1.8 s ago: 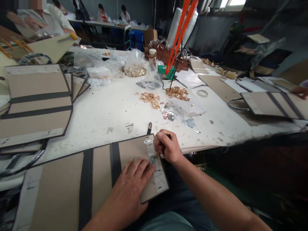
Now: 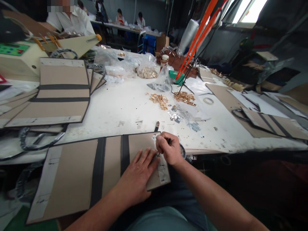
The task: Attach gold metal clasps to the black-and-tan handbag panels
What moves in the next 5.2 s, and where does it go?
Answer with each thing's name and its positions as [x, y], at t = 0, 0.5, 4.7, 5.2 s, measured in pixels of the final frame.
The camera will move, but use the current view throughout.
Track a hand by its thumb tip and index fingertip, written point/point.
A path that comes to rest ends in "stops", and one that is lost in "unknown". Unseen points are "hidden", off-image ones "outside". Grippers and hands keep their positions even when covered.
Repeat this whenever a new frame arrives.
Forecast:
black-and-tan handbag panel: [108, 169] [108, 168] hidden outside
wooden-handled hand tool: [165, 145] [153, 151] hidden hidden
right hand: [157, 137]/[162, 149] [146, 145]/[154, 156] unknown

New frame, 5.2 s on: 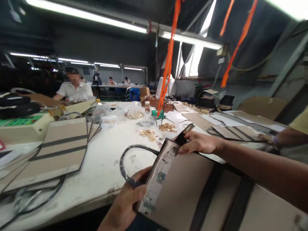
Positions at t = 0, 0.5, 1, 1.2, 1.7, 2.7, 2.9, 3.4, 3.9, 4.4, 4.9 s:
black-and-tan handbag panel: [221, 202] [179, 190] [177, 186] [178, 184] [176, 180] [174, 186] [172, 181] [181, 186] [181, 184] [180, 186] [178, 182]
wooden-handled hand tool: hidden hidden [156, 148] [161, 151] [154, 168] [145, 167] [141, 170] [156, 169] [162, 168] [164, 174] [161, 172]
left hand: [146, 185]/[151, 167] [143, 194]/[146, 191] [145, 190]/[146, 190] [146, 186]/[147, 187] [146, 185]/[147, 188] [145, 186]/[147, 188] [145, 186]/[146, 188] [147, 188]/[147, 190] [142, 182]/[138, 169] [147, 180]/[146, 167] [146, 176]/[146, 167]
right hand: [180, 155]/[179, 155] [151, 167]/[150, 166] [150, 151]/[151, 151] [152, 151]/[155, 157] [159, 153]/[161, 162] [137, 163]/[145, 173] [138, 164]/[145, 175] [153, 170]/[152, 170] [152, 166]/[153, 167] [154, 174]/[153, 172] [150, 174]/[151, 171]

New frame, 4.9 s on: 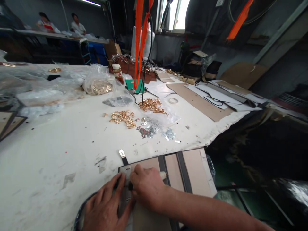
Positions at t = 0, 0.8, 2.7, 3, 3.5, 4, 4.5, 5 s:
black-and-tan handbag panel: [173, 189] [176, 194] [171, 170] [169, 173] [180, 206] [180, 203] [180, 205] [171, 170]
wooden-handled hand tool: [148, 180] [183, 141] [128, 175] [129, 176] [140, 177] [153, 176] [153, 176] [133, 179]
small silver metal backing plate: hidden [177, 142] hidden hidden [131, 182] [130, 181] [132, 181] [123, 184]
left hand: [125, 196]/[124, 178] [124, 196]/[123, 175] [114, 198]/[123, 178] [123, 205]/[122, 180] [127, 204]/[125, 180] [127, 201]/[125, 179] [127, 202]/[125, 180] [114, 192]/[114, 173]
right hand: [132, 189]/[133, 182] [181, 143]/[180, 142] [127, 181]/[125, 181] [130, 181]/[127, 180] [135, 184]/[137, 177] [135, 183]/[136, 179] [137, 179]/[137, 178] [134, 184]/[130, 184]

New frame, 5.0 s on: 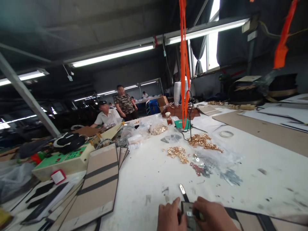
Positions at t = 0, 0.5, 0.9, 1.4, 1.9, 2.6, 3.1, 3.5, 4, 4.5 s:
black-and-tan handbag panel: [248, 223] [245, 217] [248, 217] outside outside outside outside outside outside outside
wooden-handled hand tool: [198, 214] [196, 213] [196, 210] [199, 210] [206, 195] [199, 195] [199, 196] [192, 195] [189, 194] [182, 195]
small silver metal backing plate: [190, 214] hidden hidden hidden [194, 208] [194, 208] [194, 208] hidden hidden hidden
left hand: [183, 219]/[180, 200] [189, 217]/[183, 213] [190, 217]/[187, 217] [193, 213]/[187, 216] [192, 209]/[187, 212] [191, 209]/[187, 212] [192, 210]/[188, 213] [191, 211]/[187, 213] [190, 211]/[186, 213] [188, 210]/[187, 215]
right hand: [200, 220]/[196, 218] [198, 218]/[195, 217] [197, 217]/[194, 211] [199, 211]/[195, 211] [205, 168]/[210, 184] [199, 172]/[203, 187] [199, 174]/[204, 189] [188, 177]/[195, 192] [181, 187]/[189, 202] [169, 187]/[180, 201]

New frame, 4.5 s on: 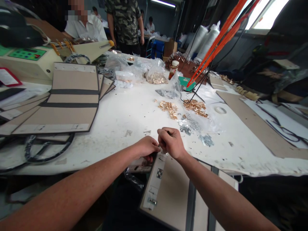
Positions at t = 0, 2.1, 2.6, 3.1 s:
black-and-tan handbag panel: [200, 199] [288, 128] stops
wooden-handled hand tool: [167, 138] outside [271, 125] [230, 144]
right hand: [155, 127]/[162, 142] outside unknown

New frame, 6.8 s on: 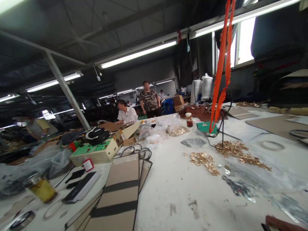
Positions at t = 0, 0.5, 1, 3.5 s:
black-and-tan handbag panel: [118, 198] [123, 194] [129, 194] outside

